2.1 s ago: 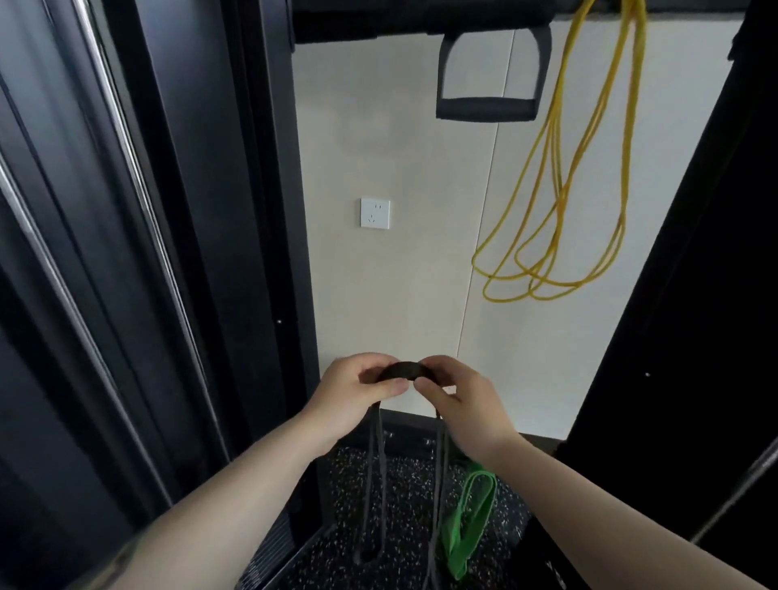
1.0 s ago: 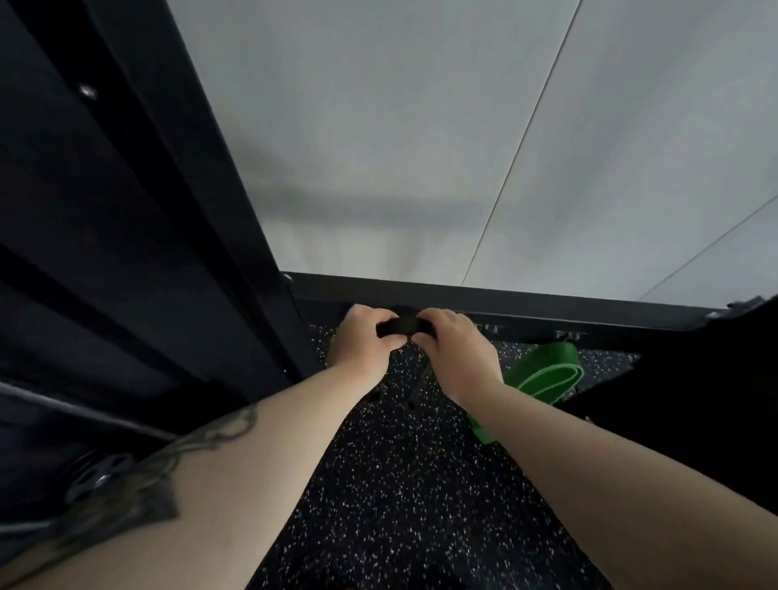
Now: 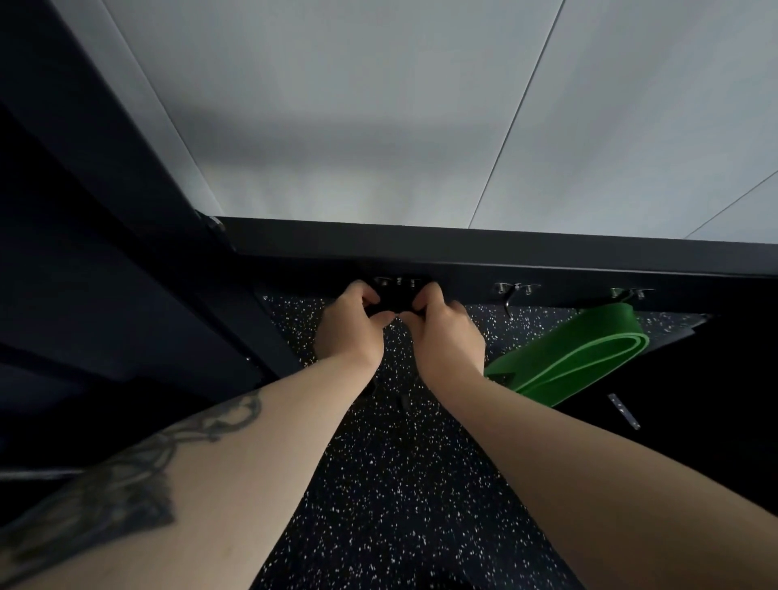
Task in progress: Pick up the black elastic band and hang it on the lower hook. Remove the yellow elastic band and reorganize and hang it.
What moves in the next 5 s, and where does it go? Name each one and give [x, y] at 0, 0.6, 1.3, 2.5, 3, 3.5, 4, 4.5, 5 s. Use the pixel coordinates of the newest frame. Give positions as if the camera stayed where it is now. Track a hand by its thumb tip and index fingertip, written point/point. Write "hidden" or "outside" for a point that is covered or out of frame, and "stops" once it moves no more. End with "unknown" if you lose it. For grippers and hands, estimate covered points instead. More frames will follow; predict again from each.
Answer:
black elastic band: [396, 304] [387, 363] stops
left hand: [389, 306]/[379, 299] [477, 205]/[467, 202] unknown
right hand: [407, 308]/[422, 304] [475, 182]/[458, 194] unknown

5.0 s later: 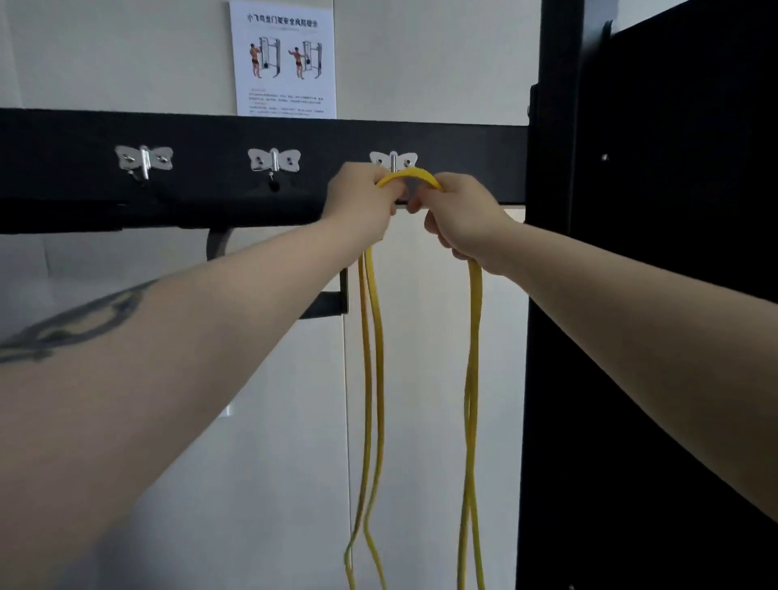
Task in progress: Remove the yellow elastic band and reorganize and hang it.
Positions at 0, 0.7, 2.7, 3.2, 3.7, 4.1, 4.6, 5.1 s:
yellow elastic band: [472, 365] [463, 431] hidden hidden outside outside outside outside
yellow elastic band: [371, 365] [354, 444] hidden hidden hidden hidden hidden hidden
left hand: [395, 180]/[404, 199] [384, 278]/[385, 286] unknown
right hand: [424, 190]/[410, 209] [398, 253]/[405, 260] unknown

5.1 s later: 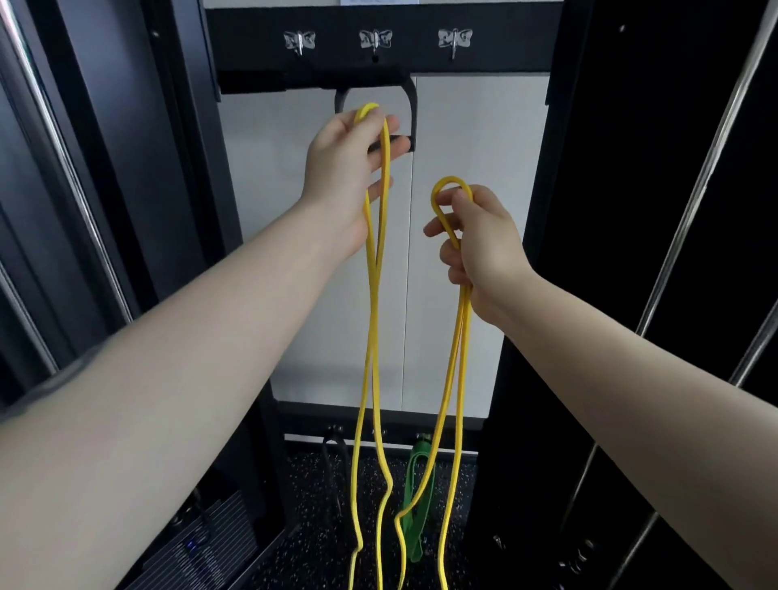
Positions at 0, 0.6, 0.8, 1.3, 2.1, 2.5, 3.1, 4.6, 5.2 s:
yellow elastic band: [456, 365] [434, 347] [446, 289] [460, 289] [446, 302] [438, 257] [462, 307] [475, 122] [456, 128]
yellow elastic band: [373, 328] [378, 446] [376, 445] [363, 401] [350, 413] [353, 396] [360, 346] [412, 174] [400, 189]
left hand: [379, 113]/[386, 116] [471, 314]/[468, 297] [445, 338]/[440, 350] [447, 285]/[429, 301] [437, 291]/[409, 304] [400, 273]/[392, 289] [425, 204]/[427, 212] [446, 33]/[439, 42] [446, 65]/[437, 62]
right hand: [458, 199]/[437, 205] [447, 105]/[436, 114] [501, 81]/[495, 94] [430, 314]/[428, 298] [428, 339]/[422, 318] [479, 267]/[471, 288] [419, 202]/[412, 200] [475, 30]/[475, 30] [458, 63]/[464, 61]

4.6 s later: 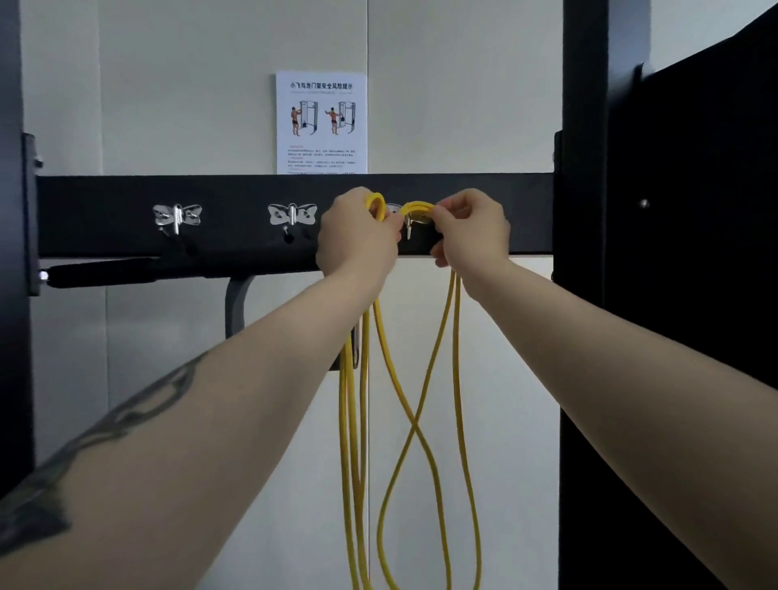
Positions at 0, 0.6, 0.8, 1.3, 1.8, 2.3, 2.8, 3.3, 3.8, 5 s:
yellow elastic band: [450, 316] [422, 323] [428, 332] [434, 383] [419, 390] stops
yellow elastic band: [353, 414] [332, 439] [322, 449] [331, 464] [354, 540] outside outside hidden hidden outside
left hand: [395, 208]/[386, 220] [400, 247]/[386, 243] [392, 256]/[388, 256] [386, 270]/[380, 266] [378, 304]/[374, 321] [287, 372]/[285, 394] outside unknown
right hand: [439, 205]/[438, 204] [417, 245]/[426, 242] [428, 240]/[431, 233] [412, 272]/[429, 239] [334, 507]/[338, 459] outside outside unknown

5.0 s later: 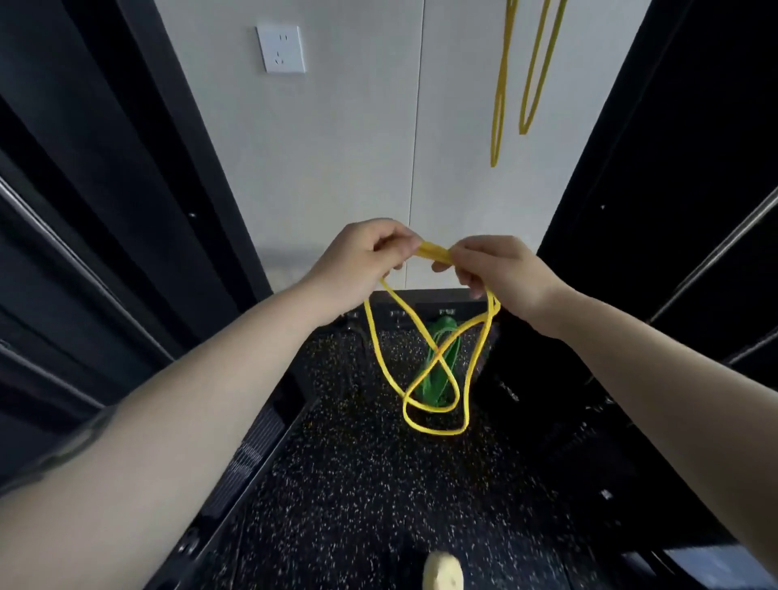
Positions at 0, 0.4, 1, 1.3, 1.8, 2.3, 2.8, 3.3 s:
yellow elastic band: [432, 252] [412, 284] [400, 322] [398, 319] [400, 326] [400, 334] [400, 341] [395, 344]
left hand: [416, 238]/[426, 246] [397, 278]/[409, 280] [390, 321]/[397, 321] [386, 317]/[386, 318] [389, 329]/[389, 329] [392, 329]/[391, 327] [398, 325]/[397, 322] [384, 344]/[383, 335]
right hand: [454, 247]/[435, 267] [431, 288]/[417, 291] [411, 322]/[407, 322] [406, 318]/[405, 316] [405, 327]/[405, 326] [409, 328]/[409, 329] [403, 336]/[411, 327] [407, 344]/[411, 347]

